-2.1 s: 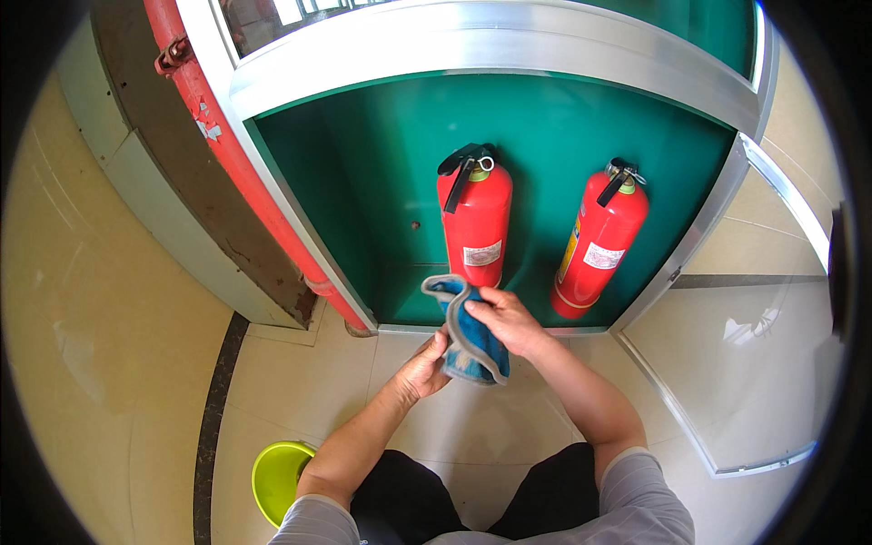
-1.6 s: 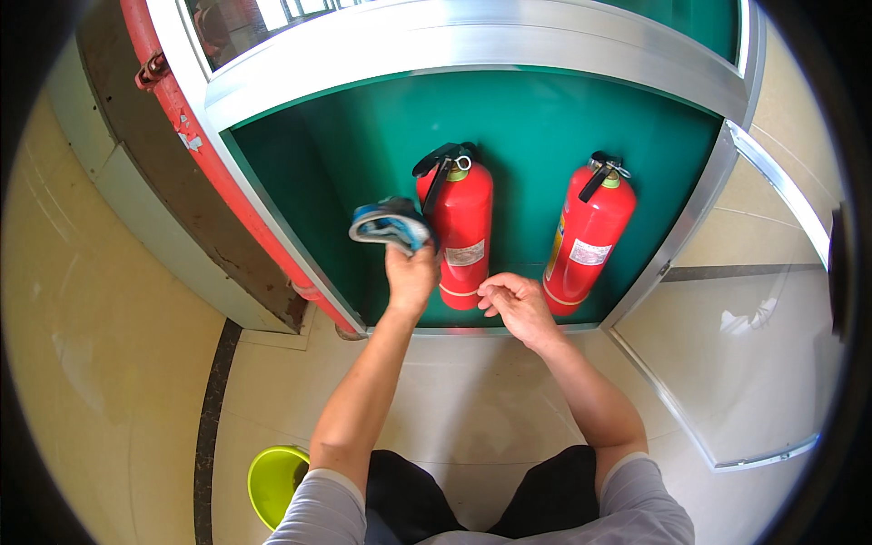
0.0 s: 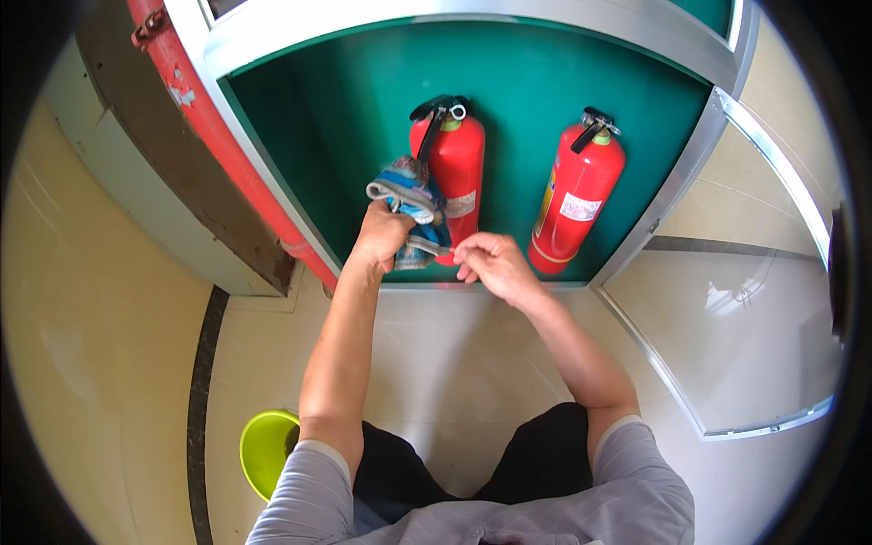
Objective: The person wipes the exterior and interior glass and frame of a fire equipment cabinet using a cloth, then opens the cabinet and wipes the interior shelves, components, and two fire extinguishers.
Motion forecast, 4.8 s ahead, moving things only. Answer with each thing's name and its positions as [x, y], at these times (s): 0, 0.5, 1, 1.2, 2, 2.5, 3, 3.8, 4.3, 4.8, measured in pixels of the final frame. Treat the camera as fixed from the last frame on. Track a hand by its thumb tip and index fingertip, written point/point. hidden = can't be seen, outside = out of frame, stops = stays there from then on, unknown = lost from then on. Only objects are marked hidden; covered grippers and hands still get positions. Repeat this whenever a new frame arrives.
blue and grey cloth: [413, 207] [406, 226] [435, 227] [443, 223] [449, 216] [387, 196] [373, 104] [421, 120] [413, 107] [364, 140]
red fire extinguisher: [451, 177] [451, 177] [451, 177] [451, 177] [451, 177] [432, 181] [439, 195] [437, 189] [441, 176] [445, 178]
left hand: [418, 217]/[421, 197] [409, 235]/[418, 216] [441, 236]/[441, 217] [451, 228]/[453, 212] [444, 218]/[450, 206] [385, 196]/[385, 183] [399, 127]/[390, 107] [428, 128]/[424, 89] [412, 118]/[398, 89] [362, 133]/[351, 124]
right hand: [464, 252]/[456, 257] [478, 261]/[470, 265] [594, 336]/[590, 338] [640, 321]/[634, 319] [437, 126]/[439, 88] [405, 124]/[429, 106] [436, 142]/[434, 108] [462, 240]/[457, 238] [446, 232]/[442, 231] [448, 226]/[441, 225]

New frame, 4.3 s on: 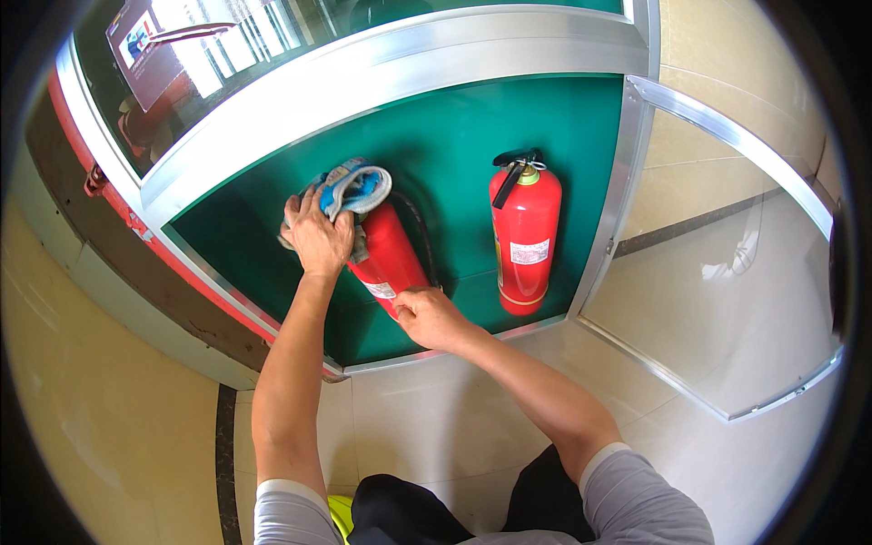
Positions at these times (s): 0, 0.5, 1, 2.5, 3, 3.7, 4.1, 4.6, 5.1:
blue and grey cloth: [343, 198] [310, 238] [366, 281] [435, 260] [359, 267] [425, 274] [430, 248] [432, 265] [446, 228]
red fire extinguisher: [387, 256] [393, 257] [393, 257] [382, 279] [380, 305] [351, 304] [349, 309] [352, 303] [358, 286]
left hand: [344, 209]/[326, 183] [306, 233]/[296, 225] [371, 287]/[359, 279] [342, 232]/[339, 230] [346, 266]/[336, 258] [331, 277]/[326, 272] [330, 292]/[323, 286] [321, 278]/[317, 271] [322, 244]/[320, 241]
right hand: [403, 310]/[400, 309] [402, 304]/[397, 304] [410, 285]/[412, 281] [445, 262]/[434, 242] [386, 273]/[374, 231] [413, 292]/[407, 253] [412, 272]/[409, 235] [415, 275]/[411, 266] [426, 243]/[425, 228]

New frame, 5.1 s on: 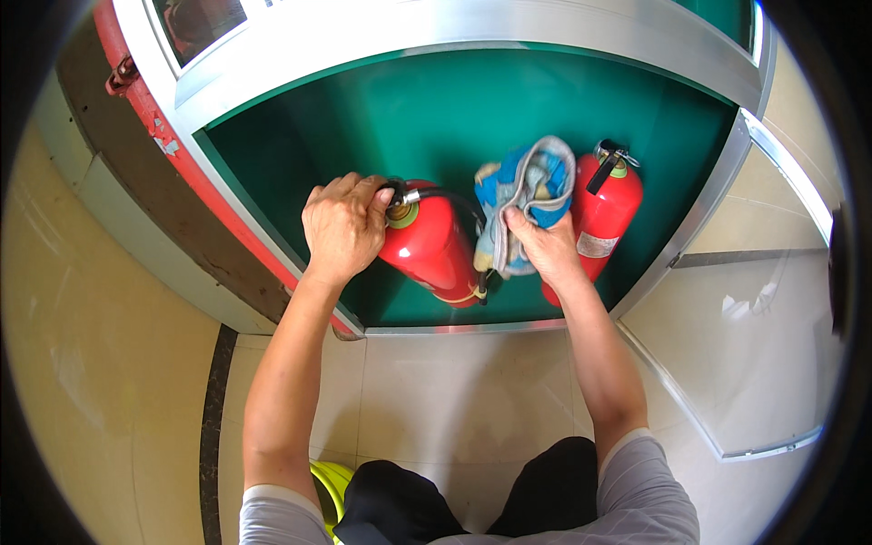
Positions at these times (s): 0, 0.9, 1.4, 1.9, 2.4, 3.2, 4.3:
blue and grey cloth: [525, 200] [484, 279] [470, 277] [664, 223] [623, 205] [613, 193] [537, 240]
red fire extinguisher: [429, 245] [444, 222] [435, 218] [432, 226] stops
red fire extinguisher: [599, 222] [599, 222] [599, 222] [599, 222] [599, 222] [597, 251] [555, 308]
left hand: [382, 190]/[379, 186] [430, 135]/[414, 143] [414, 138]/[396, 151] [412, 147]/[393, 152] [530, 136]/[507, 115] [559, 232]/[555, 208] [553, 336]/[518, 321]
right hand: [500, 212]/[500, 196] [477, 264]/[482, 256] [456, 273]/[456, 258] [639, 206]/[652, 196] [608, 209]/[629, 189] [597, 226]/[601, 190] [552, 273]/[572, 247]

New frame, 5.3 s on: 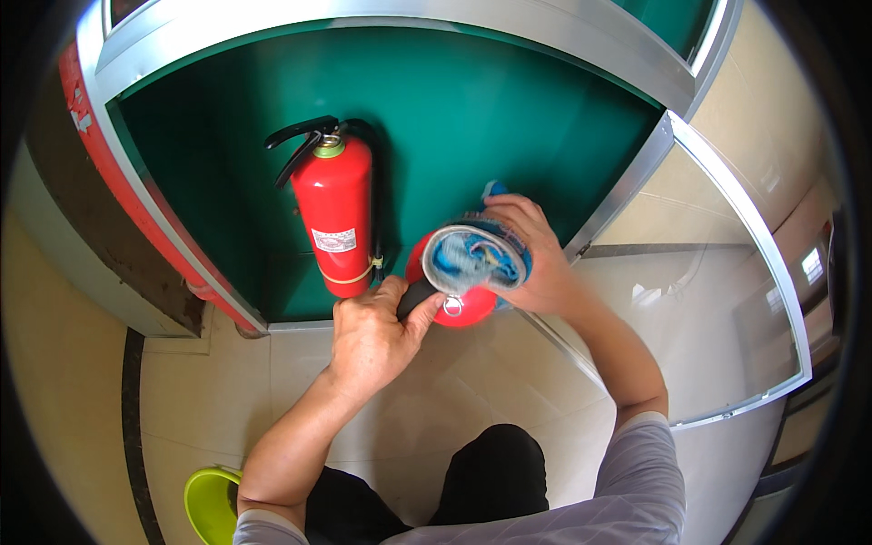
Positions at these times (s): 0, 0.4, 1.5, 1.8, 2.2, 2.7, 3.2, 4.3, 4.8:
blue and grey cloth: [476, 255] [457, 288] [461, 179] [429, 221] [479, 228] [491, 259] [452, 303] [488, 334] [493, 328]
red fire extinguisher: [451, 289] [421, 257] [459, 284] [457, 288] [452, 282] [441, 258] [490, 227] [500, 215] [505, 214]
left hand: [442, 296]/[406, 298] [414, 288]/[384, 289] [440, 312]/[409, 308] [435, 316]/[401, 312] [412, 307]/[382, 306] [400, 267]/[372, 279] [460, 191]/[430, 207] [538, 135]/[514, 124] [466, 324]/[461, 340]
right hand: [482, 275]/[486, 218] [450, 306]/[463, 257] [465, 226]/[467, 209] [445, 235]/[457, 228] [460, 217]/[464, 224] [490, 248]/[489, 243] [449, 319]/[457, 296] [489, 331]/[486, 315] [483, 328]/[481, 312]

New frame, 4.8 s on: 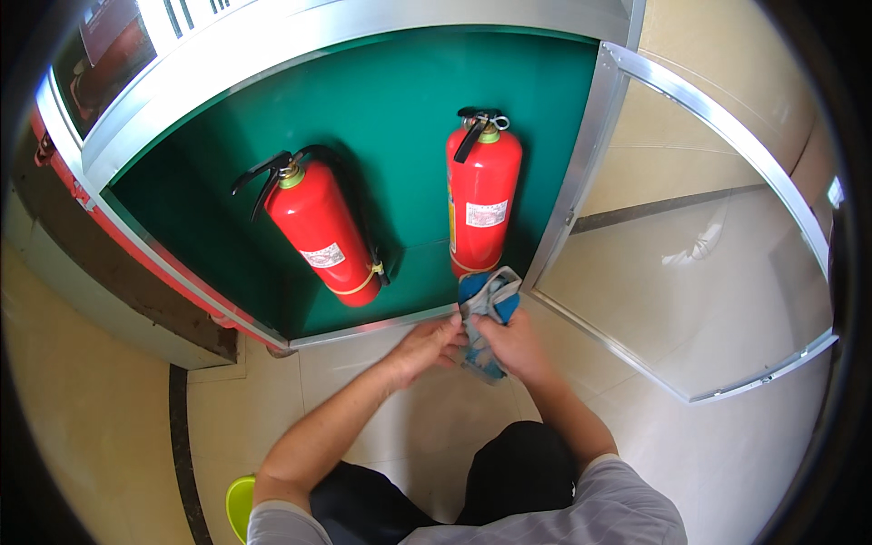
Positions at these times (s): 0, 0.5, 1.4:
blue and grey cloth: [486, 316] [434, 340] [448, 481]
aluminium-framed glass cabinet door: [685, 229] [685, 229] [698, 216]
left hand: [455, 316]/[460, 332] [435, 331]/[441, 318] [431, 479]/[455, 455]
right hand: [474, 317]/[472, 301] [448, 362]/[444, 320] [767, 184]/[772, 181]

